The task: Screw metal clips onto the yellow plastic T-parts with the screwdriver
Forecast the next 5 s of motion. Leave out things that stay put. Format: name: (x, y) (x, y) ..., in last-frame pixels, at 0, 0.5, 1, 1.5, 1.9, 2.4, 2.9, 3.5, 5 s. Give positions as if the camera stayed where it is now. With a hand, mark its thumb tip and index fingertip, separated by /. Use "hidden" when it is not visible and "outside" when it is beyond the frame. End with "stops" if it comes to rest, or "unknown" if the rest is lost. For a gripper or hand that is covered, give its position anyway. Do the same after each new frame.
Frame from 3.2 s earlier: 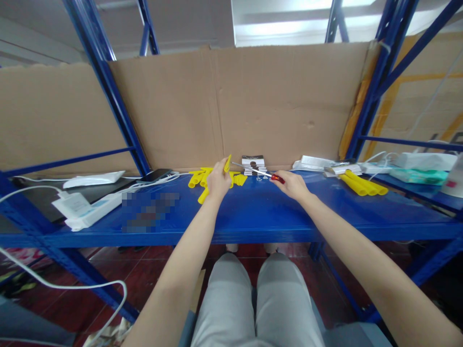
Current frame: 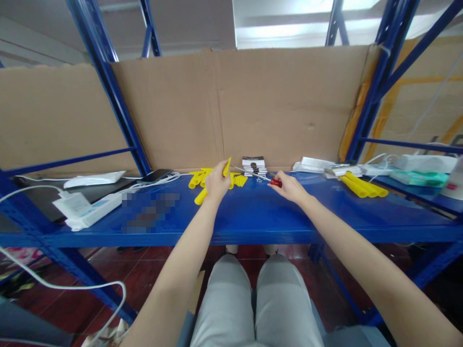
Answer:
left hand: (227, 170)/(228, 160) (226, 170)/(228, 160) (226, 168)/(228, 161) (226, 168)/(227, 160) (227, 167)/(228, 161) (227, 167)/(227, 161) (229, 169)/(229, 164) (228, 180)/(227, 179) (229, 178)/(227, 171)
right hand: (268, 184)/(273, 182) (269, 182)/(271, 183) (269, 182)/(273, 182) (269, 183)/(271, 182) (270, 183)/(273, 182) (269, 183)/(271, 182) (270, 185)/(272, 183) (267, 191)/(271, 189) (265, 190)/(274, 197)

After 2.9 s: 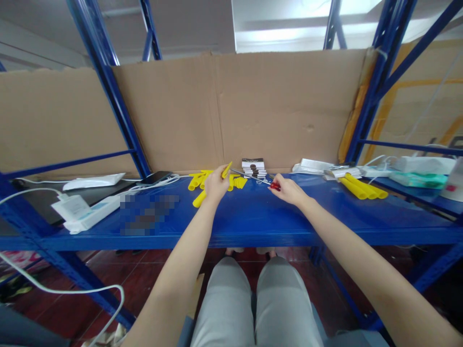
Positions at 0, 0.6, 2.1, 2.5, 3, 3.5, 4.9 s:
red-handled screwdriver: (272, 185) (270, 191) (270, 192) (272, 193) (270, 191) (271, 191) (285, 190)
yellow plastic T-part: (225, 173) (224, 180) (224, 178) (224, 178) (224, 178) (224, 179) (241, 187)
left hand: (228, 171)/(228, 166) (228, 182)/(227, 181) (228, 180)/(226, 173) (228, 180)/(227, 174) (227, 179)/(225, 174) (227, 180)/(226, 174) (238, 192)/(241, 179)
right hand: (269, 187)/(272, 185) (267, 193)/(271, 191) (265, 192)/(274, 199) (264, 197)/(271, 195) (265, 193)/(271, 197) (266, 193)/(269, 197) (284, 190)/(285, 190)

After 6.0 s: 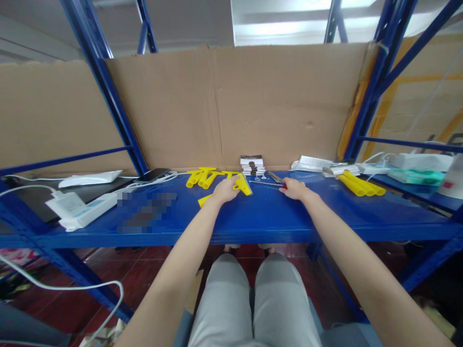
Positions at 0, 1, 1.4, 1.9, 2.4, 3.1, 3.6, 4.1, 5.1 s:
right hand: (280, 188)/(281, 183) (267, 183)/(262, 182) (266, 180)/(259, 181) (265, 180)/(258, 181) (265, 180)/(258, 181) (271, 182)/(269, 184) (271, 180)/(269, 183) (249, 178)/(248, 181) (250, 182)/(242, 184)

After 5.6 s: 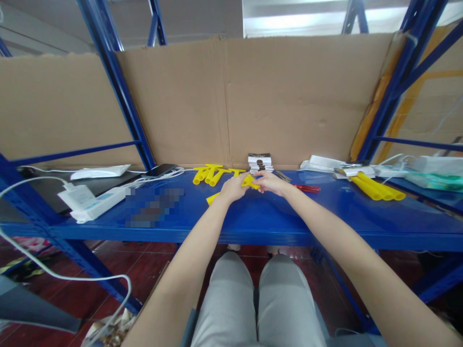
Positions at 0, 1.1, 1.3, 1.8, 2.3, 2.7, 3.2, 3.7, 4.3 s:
yellow plastic T-part: (247, 181) (250, 178) (250, 178) (253, 176) (253, 176) (253, 176) (254, 176) (255, 171) (251, 192)
left hand: (247, 186)/(249, 173) (248, 186)/(256, 177) (248, 186)/(256, 178) (248, 184)/(256, 176) (249, 183)/(258, 175) (250, 184)/(258, 175) (250, 184)/(259, 176) (251, 181)/(259, 172) (257, 180)/(252, 172)
right hand: (250, 183)/(249, 177) (256, 178)/(254, 173) (258, 177)/(256, 172) (278, 172)/(275, 166) (280, 178)/(273, 176) (280, 180)/(273, 180) (281, 179)/(277, 179) (281, 180)/(279, 176) (270, 172)/(270, 172)

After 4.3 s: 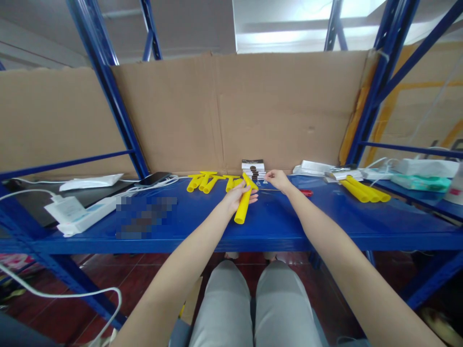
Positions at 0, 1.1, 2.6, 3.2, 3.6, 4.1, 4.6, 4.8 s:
red-handled screwdriver: (302, 193) (302, 193) (302, 193) (302, 193) (302, 193) (302, 193) (292, 193) (293, 194)
left hand: (250, 186)/(245, 178) (251, 194)/(253, 184) (253, 193)/(255, 185) (253, 195)/(253, 186) (253, 194)/(251, 185) (253, 192)/(248, 183) (247, 191)/(241, 182) (246, 191)/(239, 182)
right hand: (264, 177)/(263, 178) (250, 184)/(253, 185) (248, 185)/(252, 185) (247, 186)/(250, 186) (246, 184)/(249, 185) (254, 179)/(252, 180) (278, 191)/(282, 191) (282, 194)/(284, 194)

